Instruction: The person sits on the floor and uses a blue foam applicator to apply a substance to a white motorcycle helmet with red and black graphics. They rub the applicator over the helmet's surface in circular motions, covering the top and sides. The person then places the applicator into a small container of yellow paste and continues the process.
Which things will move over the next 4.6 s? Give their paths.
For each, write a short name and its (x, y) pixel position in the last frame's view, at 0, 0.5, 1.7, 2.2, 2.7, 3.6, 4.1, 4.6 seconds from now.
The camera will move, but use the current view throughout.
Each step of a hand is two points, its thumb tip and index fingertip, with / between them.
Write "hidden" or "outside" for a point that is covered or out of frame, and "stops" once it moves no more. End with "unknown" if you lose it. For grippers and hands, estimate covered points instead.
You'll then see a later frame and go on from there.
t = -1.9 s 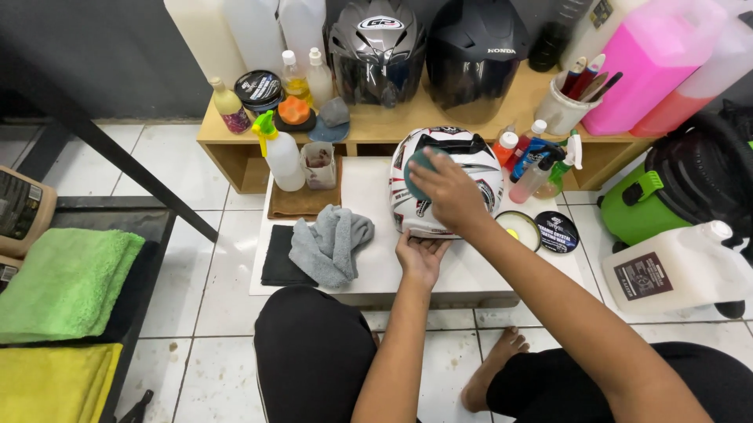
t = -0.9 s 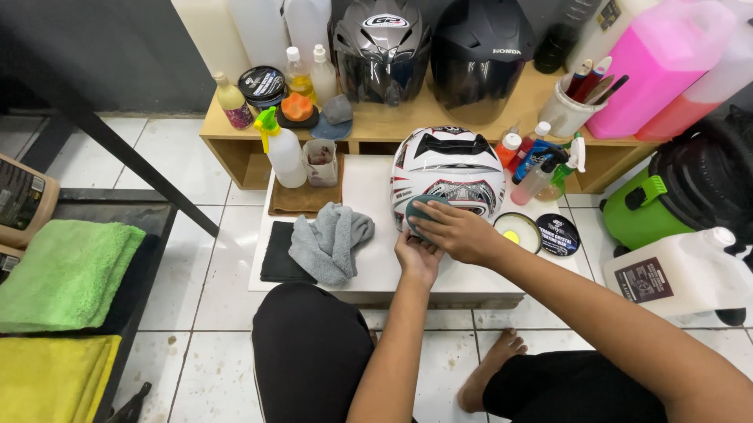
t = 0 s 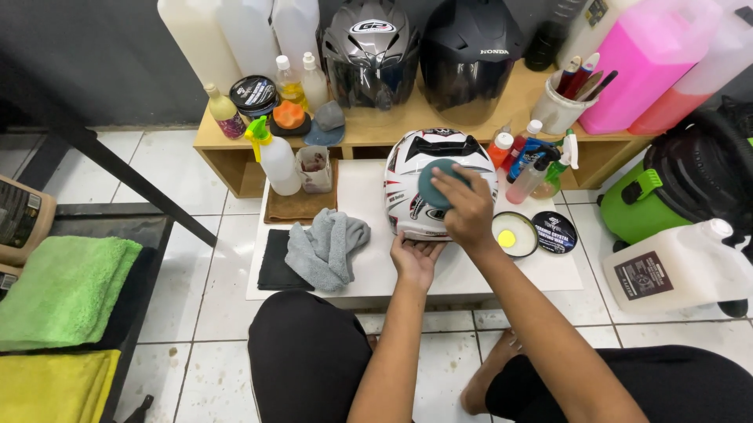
blue round foam applicator: (439, 183) (492, 174) (539, 201) (516, 228) (513, 228) (523, 235) (523, 235) hidden
black wax tin lid: (553, 231) (553, 231) (553, 231) (553, 231) (553, 231) (546, 236) (546, 235) (516, 232)
left hand: (400, 225)/(417, 227) (401, 228)/(419, 226) (501, 266)/(499, 258) (521, 252)/(506, 227) (522, 255)/(505, 227) (525, 218)/(526, 219) (518, 221)/(522, 216) (526, 232)/(500, 206)
right hand: (458, 205)/(430, 180) (504, 197)/(492, 167) (553, 207)/(541, 193) (528, 232)/(518, 221) (520, 223)/(523, 210) (568, 229)/(570, 221) (571, 229)/(568, 223) (537, 217)/(530, 213)

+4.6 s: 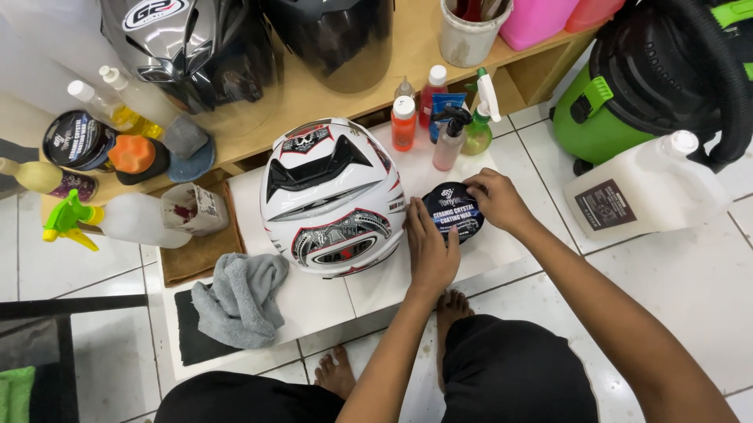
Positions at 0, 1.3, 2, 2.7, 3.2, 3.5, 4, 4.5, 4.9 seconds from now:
black wax tin lid: (452, 211) (493, 193) (492, 195) (449, 218) (447, 216) (448, 215) (470, 206) (479, 200) (474, 211)
left hand: (453, 227)/(419, 199) (448, 202)/(449, 198) (462, 220)/(447, 217) (473, 233)/(430, 194) (471, 239)/(427, 192) (472, 242)/(429, 192) (495, 234)/(454, 181) (509, 225)/(454, 170) (464, 197)/(423, 156)
right hand: (471, 188)/(463, 183) (504, 186)/(501, 178) (505, 187)/(504, 180) (461, 195)/(454, 188) (459, 198)/(454, 189) (458, 196)/(455, 191) (482, 189)/(481, 184) (491, 181)/(492, 177) (450, 160)/(469, 128)

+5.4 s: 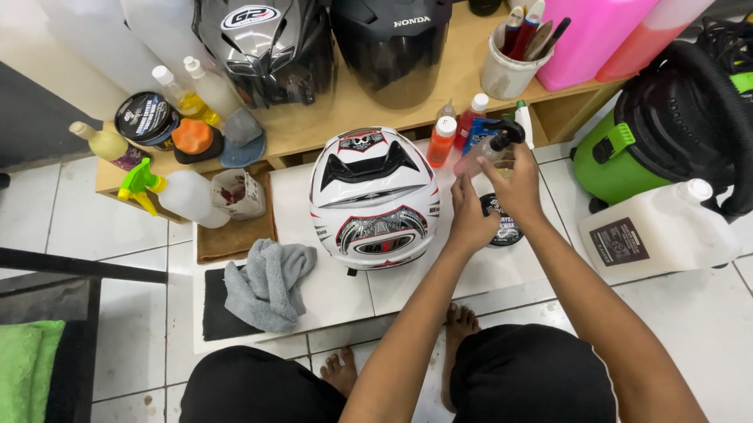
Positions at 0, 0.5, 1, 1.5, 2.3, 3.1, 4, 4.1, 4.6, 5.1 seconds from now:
clear spray bottle with black trigger: (485, 153) (462, 212) (454, 273) (446, 270) (461, 260) (489, 186) (469, 160) (469, 160) (469, 156) (464, 162)
left hand: (496, 215)/(466, 175) (485, 254)/(452, 206) (486, 321)/(472, 290) (477, 311)/(462, 276) (489, 308)/(475, 270) (500, 223)/(474, 194) (480, 175)/(459, 160) (479, 174)/(459, 159) (485, 182)/(451, 155) (482, 207)/(457, 169)
right hand: (480, 158)/(501, 141) (449, 229)/(457, 181) (413, 253)/(402, 248) (403, 253)/(391, 257) (427, 231)/(415, 235) (482, 163)/(490, 152) (462, 145)/(466, 127) (462, 143)/(466, 126) (466, 153)/(467, 130) (412, 146)/(410, 135)

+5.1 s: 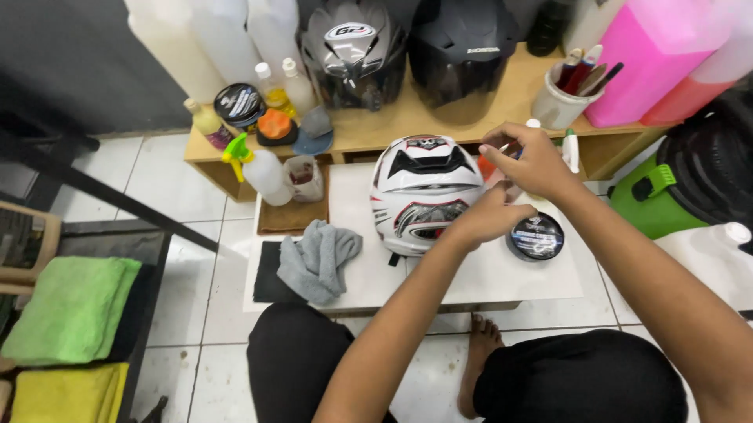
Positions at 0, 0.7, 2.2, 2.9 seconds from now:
white helmet with red and black graphics: (426, 193) (426, 193) (408, 180) (428, 193)
gray microfiber cloth: (316, 260) (320, 263) (443, 216) (451, 216)
left hand: (544, 207)/(519, 178) (323, 256)/(317, 238) (404, 224)/(366, 180) (376, 230)/(411, 213)
right hand: (485, 152)/(484, 143) (323, 264)/(341, 258) (490, 179)/(497, 166) (414, 222)/(414, 216)

